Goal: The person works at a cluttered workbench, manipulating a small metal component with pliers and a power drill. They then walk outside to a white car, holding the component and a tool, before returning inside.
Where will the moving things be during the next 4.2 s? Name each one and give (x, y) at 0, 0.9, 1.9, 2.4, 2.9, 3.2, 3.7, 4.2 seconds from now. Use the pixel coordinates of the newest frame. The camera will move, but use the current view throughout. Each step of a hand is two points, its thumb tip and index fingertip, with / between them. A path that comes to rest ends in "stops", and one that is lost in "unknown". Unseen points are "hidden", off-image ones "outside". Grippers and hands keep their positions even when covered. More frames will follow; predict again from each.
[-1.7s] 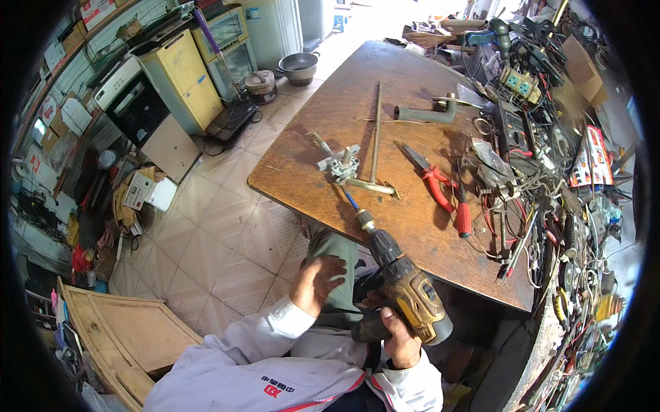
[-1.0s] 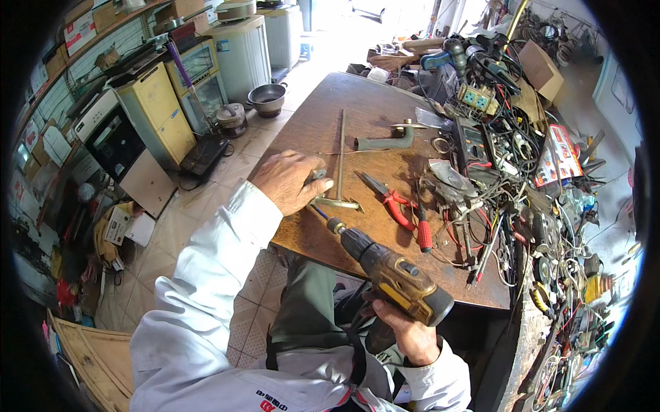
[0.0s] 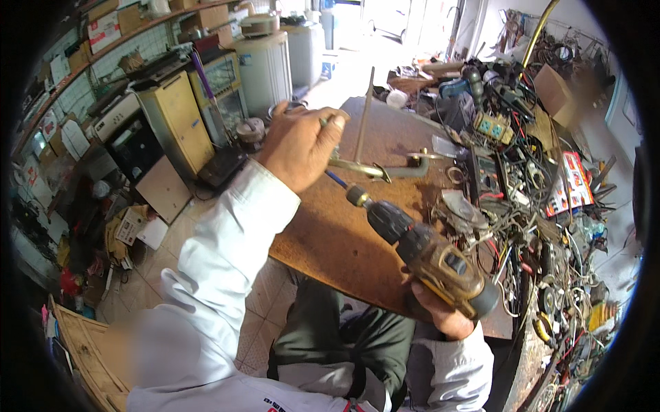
metal gas valve assembly with tubes: (328, 139) (347, 118) (329, 144) (335, 135) (338, 143) (339, 146) (334, 148) (322, 147)
left hand: (346, 120)/(343, 123) (369, 102)/(358, 91) (341, 127)/(336, 128) (347, 134)/(344, 125) (326, 127)/(336, 124) (336, 136)/(338, 126) (330, 139)/(335, 125) (314, 124)/(327, 126)
right hand: (412, 293)/(419, 260) (435, 287)/(417, 267) (411, 285)/(418, 264) (414, 284)/(419, 267) (414, 286)/(417, 274) (414, 288)/(417, 274) (413, 291)/(416, 276) (415, 298)/(422, 270)

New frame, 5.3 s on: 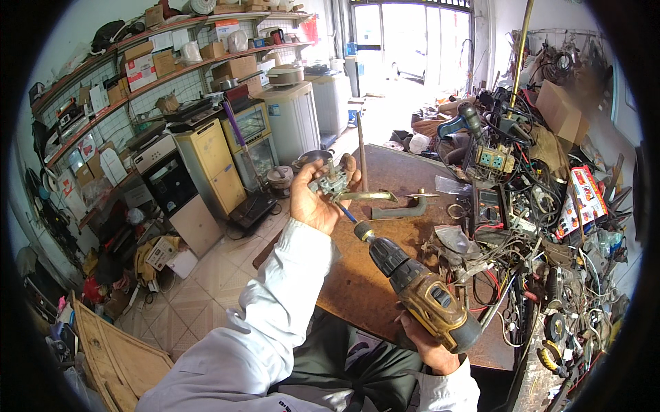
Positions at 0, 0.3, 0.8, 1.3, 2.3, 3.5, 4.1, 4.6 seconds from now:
yellow and black cordless drill: (426, 297) (427, 296) (427, 300) (423, 292) (415, 304) (411, 311) stops
metal gas valve assembly with tubes: (332, 183) (333, 183) (338, 184) (350, 175) (336, 179) stops
left hand: (315, 162)/(323, 167) (317, 159)/(336, 155) (322, 161)/(326, 172) (336, 154)/(348, 160) (326, 165)/(334, 165) stops
right hand: (399, 321)/(405, 304) (399, 321)/(404, 305) (413, 319)/(412, 297) (410, 311)/(410, 297) (391, 325)/(393, 300) (450, 306)/(419, 298) (427, 302)/(423, 310) (412, 323)/(403, 307)

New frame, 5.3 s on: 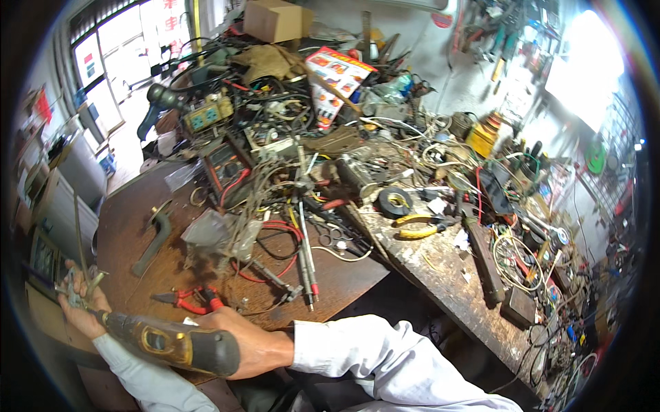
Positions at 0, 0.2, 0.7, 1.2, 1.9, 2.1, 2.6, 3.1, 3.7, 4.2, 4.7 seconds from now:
yellow and black cordless drill: (167, 342) (155, 340) (195, 297) (390, 176) (420, 197) stops
metal gas valve assembly with tubes: (74, 293) (73, 293) (68, 279) (100, 256) (97, 264) (97, 265) (102, 265) (99, 266) (105, 269) (104, 266) (99, 270)
long orange-handled screwdriver: hidden hidden hidden hidden (509, 209) (504, 209) (503, 211) (518, 200) (540, 205) (546, 206) (504, 249)
left hand: (63, 286)/(65, 268) (60, 285)/(62, 263) (61, 268)/(64, 253) (82, 243)/(90, 243) (84, 249)/(93, 240) (82, 251)/(92, 241) (87, 252)/(95, 247) (85, 251)/(92, 246) (88, 253)/(93, 251) (88, 254)/(93, 250) (73, 261)/(91, 258)
right hand: (197, 363)/(199, 351) (186, 361)/(185, 346) (221, 335)/(212, 316) (408, 187)/(412, 183) (516, 206)/(516, 203) (503, 214)/(507, 205) (504, 221)/(510, 210) (532, 204)/(531, 205) (548, 195)/(549, 204) (552, 203)/(558, 193) unknown

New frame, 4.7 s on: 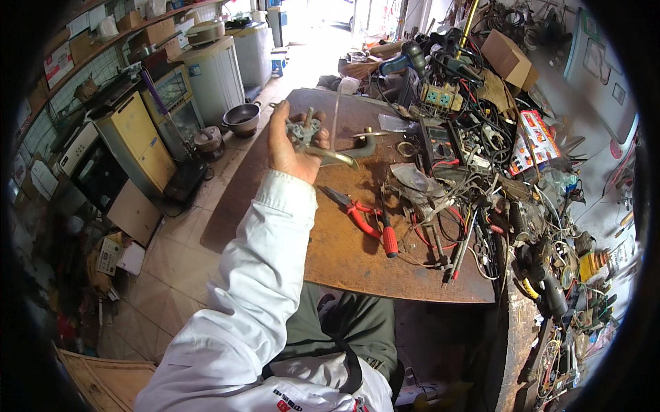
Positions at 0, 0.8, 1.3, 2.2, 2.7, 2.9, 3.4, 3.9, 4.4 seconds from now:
metal gas valve assembly with tubes: (303, 132) (283, 187) (282, 190) (282, 189) (282, 190) (283, 191) (279, 190) (274, 183) (234, 160)
long orange-handled screwdriver: (550, 353) (368, 284) (353, 284) (347, 287) (340, 289) (339, 291) (339, 288) (361, 279) (331, 236)
left hand: (283, 104)/(301, 117) (260, 167)/(281, 172) (264, 171)/(282, 173) (262, 173)/(278, 174) (272, 167)/(277, 175) (272, 167)/(276, 174) (267, 169)/(273, 171) (237, 175)/(272, 172) (213, 149)/(236, 148)

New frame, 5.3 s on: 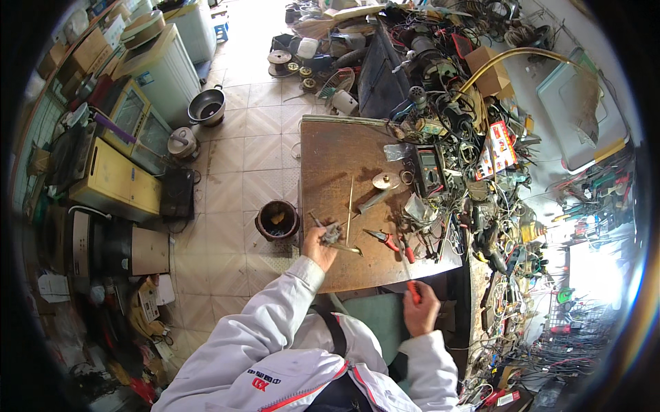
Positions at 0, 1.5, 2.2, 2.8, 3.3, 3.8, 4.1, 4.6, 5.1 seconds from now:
left hand: (322, 227)/(331, 221) (198, 179)/(201, 181) (201, 102)/(201, 107) (211, 45)/(211, 49) (219, 21)/(219, 23) (221, 7)/(221, 8) outside outside outside
right hand: (407, 292)/(412, 284) (351, 208)/(371, 206) (278, 59)/(284, 59) (283, 40)/(286, 42) (269, 2)/(272, 4) outside outside outside outside

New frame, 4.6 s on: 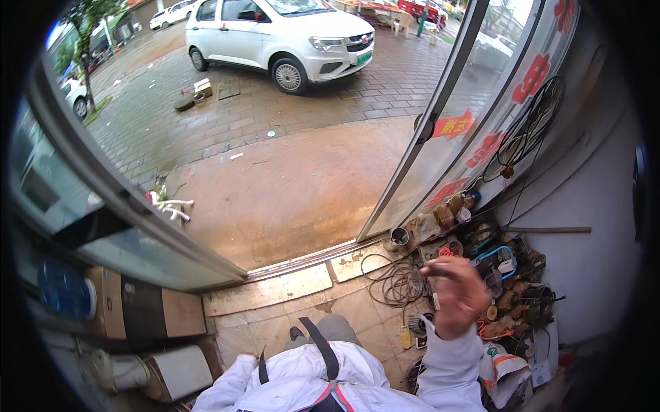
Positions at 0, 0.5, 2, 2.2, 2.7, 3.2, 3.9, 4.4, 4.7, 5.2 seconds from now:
thin-framed eyeglasses: hidden hidden (387, 47) (396, 45) (412, 38) (418, 32) (415, 28) (414, 21) (415, 20) (421, 20)
left hand: (254, 352)/(254, 352) (248, 263)/(247, 267) (378, 46)/(378, 49) (388, 43)/(388, 46) (407, 38)/(408, 39) (413, 30)/(414, 31) (409, 26)/(407, 27) (409, 20)/(409, 22) (411, 18)/(411, 20) (418, 18)/(416, 20)
right hand: (438, 285)/(439, 270) (406, 14)/(409, 4) (395, 44)/(395, 47) (403, 43)/(402, 46) (415, 36)/(414, 39) (423, 32)/(422, 34) (418, 25)/(418, 27) (417, 19)/(416, 21) (419, 20)/(419, 21) (424, 20)/(424, 21)

